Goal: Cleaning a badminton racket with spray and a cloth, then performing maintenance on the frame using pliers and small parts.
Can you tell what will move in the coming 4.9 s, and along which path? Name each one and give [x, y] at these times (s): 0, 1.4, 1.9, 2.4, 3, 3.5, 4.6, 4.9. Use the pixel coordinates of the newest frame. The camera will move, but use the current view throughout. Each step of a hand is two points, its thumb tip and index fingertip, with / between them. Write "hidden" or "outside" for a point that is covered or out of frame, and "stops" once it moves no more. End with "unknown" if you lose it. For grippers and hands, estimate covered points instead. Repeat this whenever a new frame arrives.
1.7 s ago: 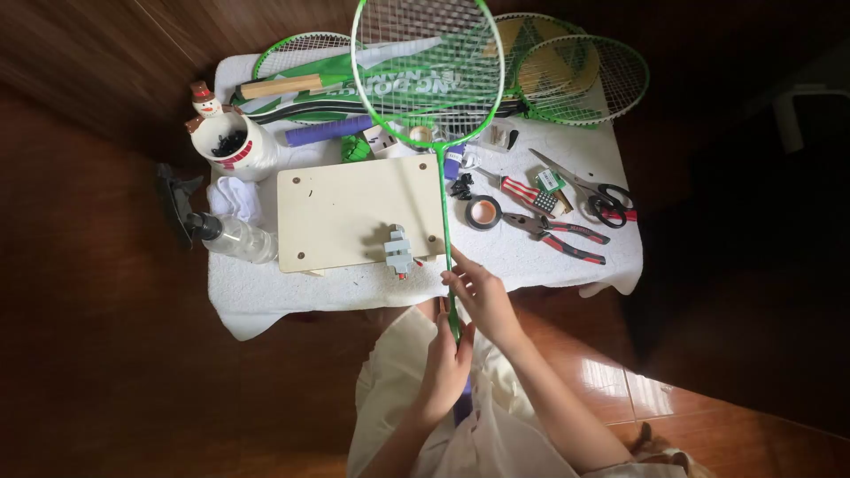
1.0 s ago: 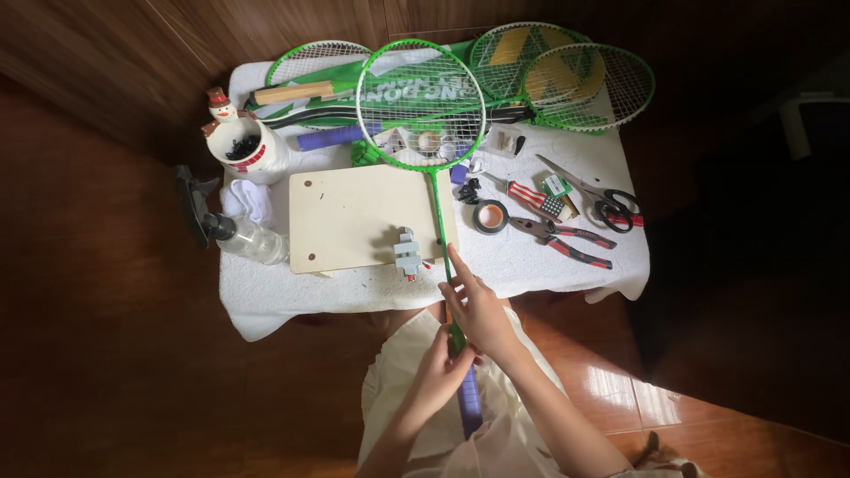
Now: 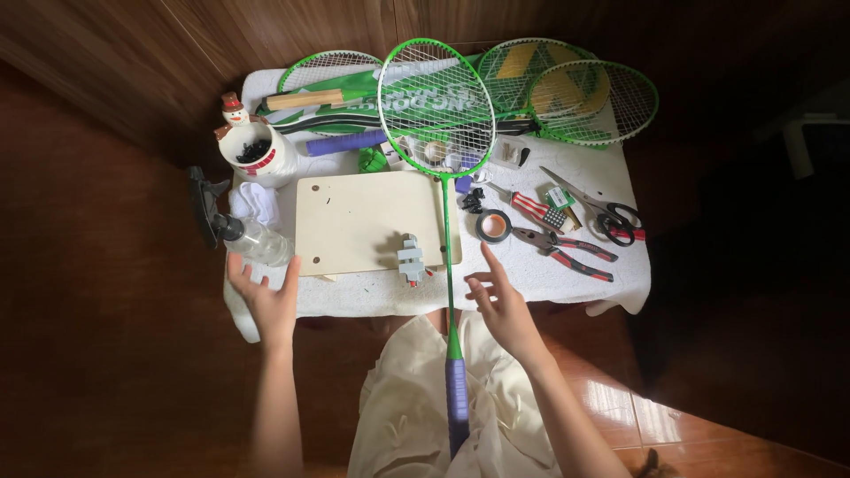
clear spray bottle with black trigger: [244, 235] [571, 273] [617, 282] [594, 292] [527, 358] [506, 350] [515, 353] [519, 356]
white cleaning cloth: [255, 203] [255, 203] [234, 207] [341, 245] [449, 248] [447, 256] [450, 263] [444, 263]
left hand: [296, 261]/[231, 249] [283, 214]/[242, 177] [220, 213]/[219, 217] [327, 238]/[335, 215] [421, 255]/[432, 237] [428, 274]/[435, 258] [431, 283]/[435, 260] [419, 278]/[429, 257]
right hand: [470, 285]/[485, 244] [552, 272]/[554, 252] [606, 261]/[638, 221] [579, 275]/[606, 224] [509, 380]/[500, 297] [484, 362]/[484, 318] [492, 363]/[490, 318] [498, 363]/[499, 317]

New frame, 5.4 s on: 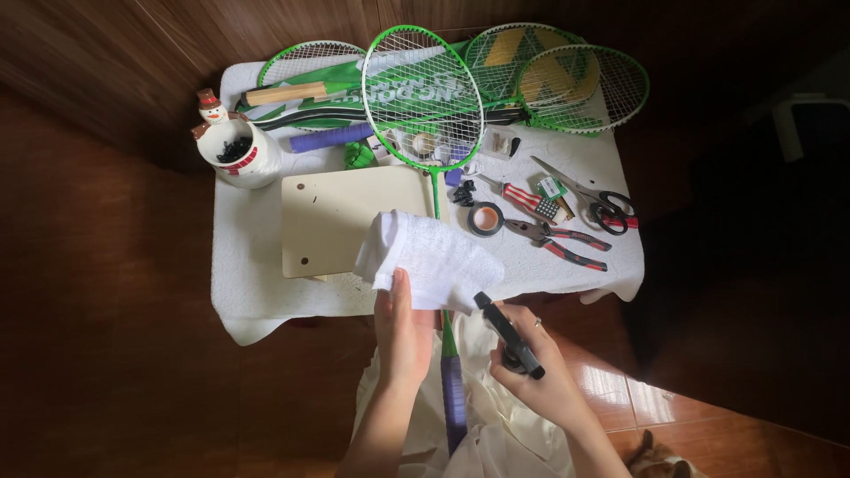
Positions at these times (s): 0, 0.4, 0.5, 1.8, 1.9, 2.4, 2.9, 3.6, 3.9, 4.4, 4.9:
green badminton racket with purple grip: [436, 208] [436, 208] [436, 208] [436, 208] [436, 208] [436, 208] [436, 208] [440, 211] [470, 163] [514, 154] [497, 192]
clear spray bottle with black trigger: [511, 351] [507, 347] [501, 351] [191, 208] [198, 215] [215, 211] stops
white cleaning cloth: [428, 260] [433, 262] [432, 264] [451, 374] [447, 381] [442, 368] [444, 299] [503, 269] [467, 268] [460, 250] [478, 167]
left hand: [397, 275]/[407, 249] [409, 281]/[416, 262] [412, 283]/[416, 260] [415, 346]/[435, 341] [415, 346]/[434, 342] [406, 347]/[436, 345] [408, 304]/[431, 284] [463, 358]/[457, 369] [461, 337]/[455, 337] [472, 329]/[462, 313] [452, 348]/[440, 356]
right hand: [493, 358]/[494, 310] [488, 356]/[487, 312] [485, 358]/[484, 307] [188, 225]/[196, 200] [187, 230]/[196, 203] [231, 237]/[216, 173] [497, 356]/[464, 296] [519, 288]/[533, 256] [498, 279]/[484, 249] [471, 258]/[468, 231] [509, 165]/[484, 155]

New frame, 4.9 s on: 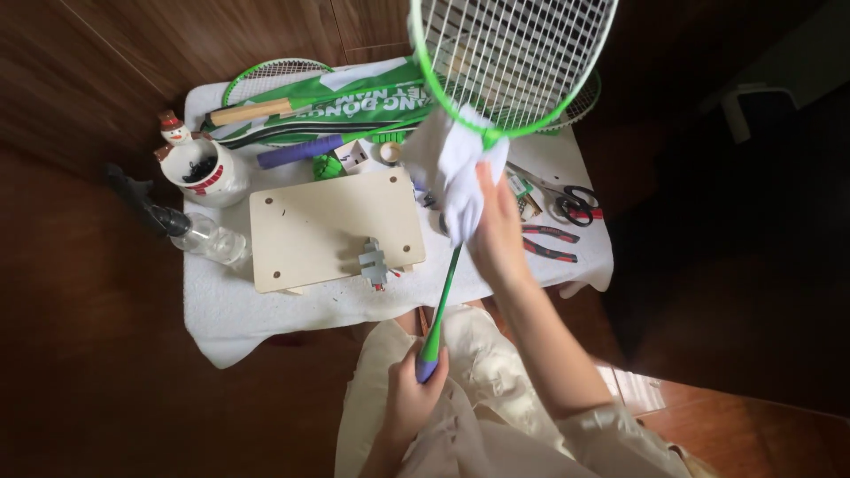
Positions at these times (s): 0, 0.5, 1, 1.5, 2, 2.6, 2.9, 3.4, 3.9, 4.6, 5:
green badminton racket with purple grip: [474, 193] [439, 181] [456, 204] [423, 203] [441, 244] [398, 237] [410, 243] [409, 246] [405, 247] [408, 250] [423, 247]
white cleaning cloth: [456, 170] [408, 262] [440, 202] [447, 201] [425, 255] [432, 246] [639, 85] [503, 155] [539, 175] [496, 14] outside
left hand: [446, 351]/[434, 360] [433, 342]/[426, 350] [419, 346]/[409, 352] [418, 347]/[408, 357] [362, 345]/[355, 326] [409, 194]/[423, 191] [412, 200]/[429, 201] [415, 207]/[427, 202] [408, 206]/[417, 205] [412, 214]/[422, 208] [433, 212]/[436, 210]
right hand: [485, 166]/[461, 158] [427, 265]/[418, 253] [539, 193]/[443, 176] [482, 220]/[442, 190] [442, 280]/[440, 252] [453, 276]/[446, 256] [603, 143]/[651, 83] [500, 189]/[512, 143] [540, 208]/[547, 176] [528, 23]/outside outside

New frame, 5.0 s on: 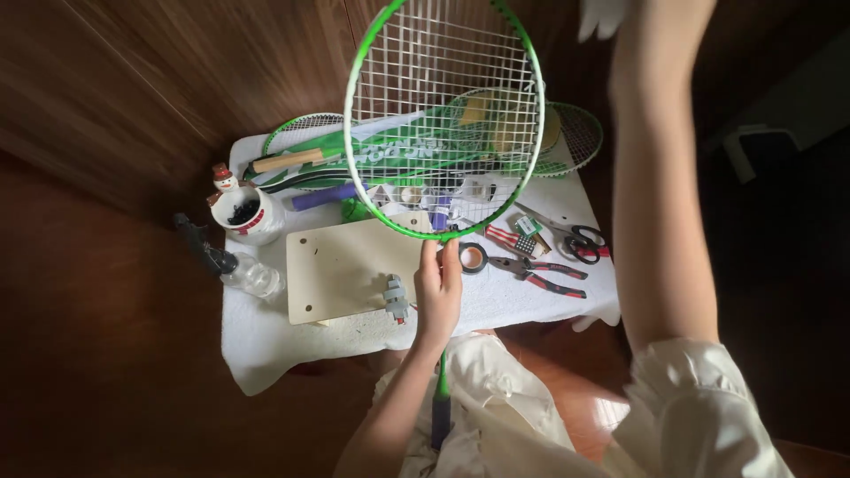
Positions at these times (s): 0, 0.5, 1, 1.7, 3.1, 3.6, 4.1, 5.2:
white cleaning cloth: [602, 17] [431, 212] [642, 24] [525, 178] [462, 46] [406, 99] [393, 267] [611, 124]
left hand: [452, 246]/[454, 244] [446, 246]/[441, 232] [451, 238]/[471, 241] [450, 248]/[460, 237] [451, 251]/[458, 247] [462, 252]/[468, 248] [431, 257]/[413, 237] [443, 248]/[447, 232]
right hand: outside/[587, 14] [464, 239]/[432, 199] outside [527, 232]/[526, 192] [506, 27]/outside [393, 168]/[385, 161] [439, 263]/[408, 261] [589, 188]/[609, 141]

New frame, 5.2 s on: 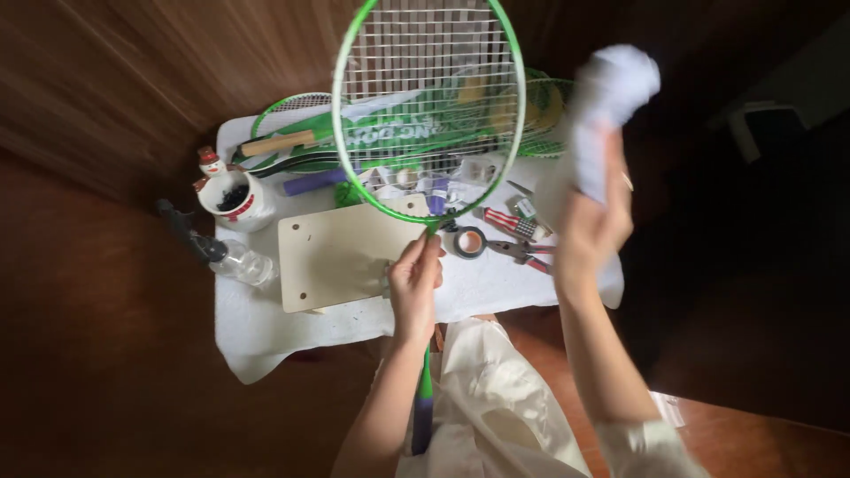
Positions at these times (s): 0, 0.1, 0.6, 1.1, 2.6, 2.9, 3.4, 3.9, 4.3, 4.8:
green badminton racket with purple grip: [430, 266] [443, 271] [402, 277] [439, 255] [581, 85] [561, 66] [531, 168] [512, 124] [407, 80] [265, 149]
white cleaning cloth: [608, 113] [501, 84] [452, 263] [433, 289] [480, 234] [478, 217] [510, 149] [465, 239] [462, 267] [368, 391]
left hand: [434, 242]/[438, 225] [451, 249]/[455, 232] [395, 243]/[403, 233] [446, 224]/[445, 216] [478, 319]/[467, 334] [480, 332]/[472, 347] [456, 371]/[446, 389] [433, 341]/[422, 358] [430, 314]/[422, 322] [317, 371]/[315, 383]
right hand: [585, 181]/[606, 131] [511, 173]/[487, 109] [475, 280]/[473, 239] [454, 245]/[425, 244] [525, 212]/[486, 206] [528, 196]/[490, 204] [557, 117]/[503, 118] [506, 218]/[465, 214] [497, 260]/[462, 247] [391, 376]/[398, 344]

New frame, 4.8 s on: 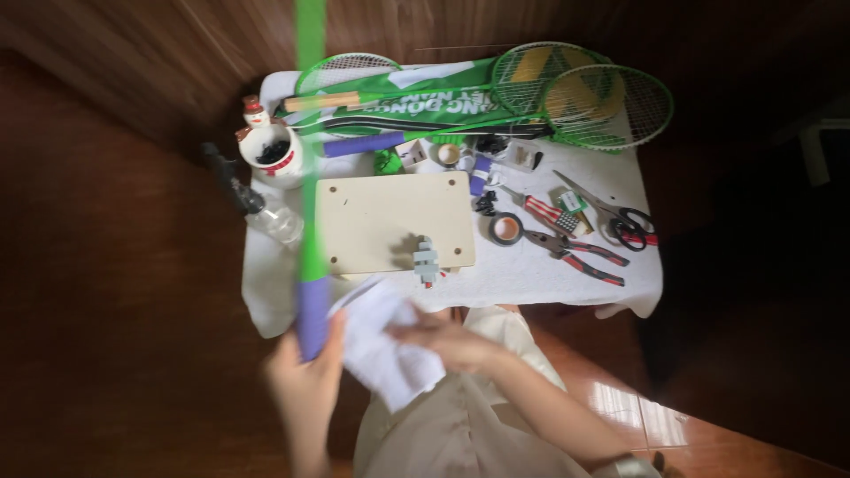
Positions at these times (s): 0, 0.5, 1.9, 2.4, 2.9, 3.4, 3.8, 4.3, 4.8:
green badminton racket with purple grip: [311, 86] outside [472, 198] [457, 198] [453, 199] [447, 229] [455, 235] [454, 235] [451, 241]
white cleaning cloth: [385, 343] [280, 282] [293, 279] stops
red and black pliers: [568, 250] [568, 250] [568, 250] [568, 250] [568, 250] [599, 245] [575, 235] [537, 220] [539, 222]
left hand: [337, 317]/[333, 329] [252, 390]/[250, 373] [492, 379]/[484, 394] [491, 388]/[486, 370] [464, 375]/[462, 371] [465, 417]/[460, 418] [461, 425]/[456, 409] [461, 425]/[458, 410] [406, 432]/[403, 428]
right hand: [405, 336]/[413, 308] [300, 296]/[317, 273] [474, 336]/[476, 293] [523, 314]/[511, 299] [578, 264]/[589, 245] [606, 272]/[618, 255] [590, 234]/[574, 237] [544, 219]/[535, 215] [548, 224]/[540, 220]

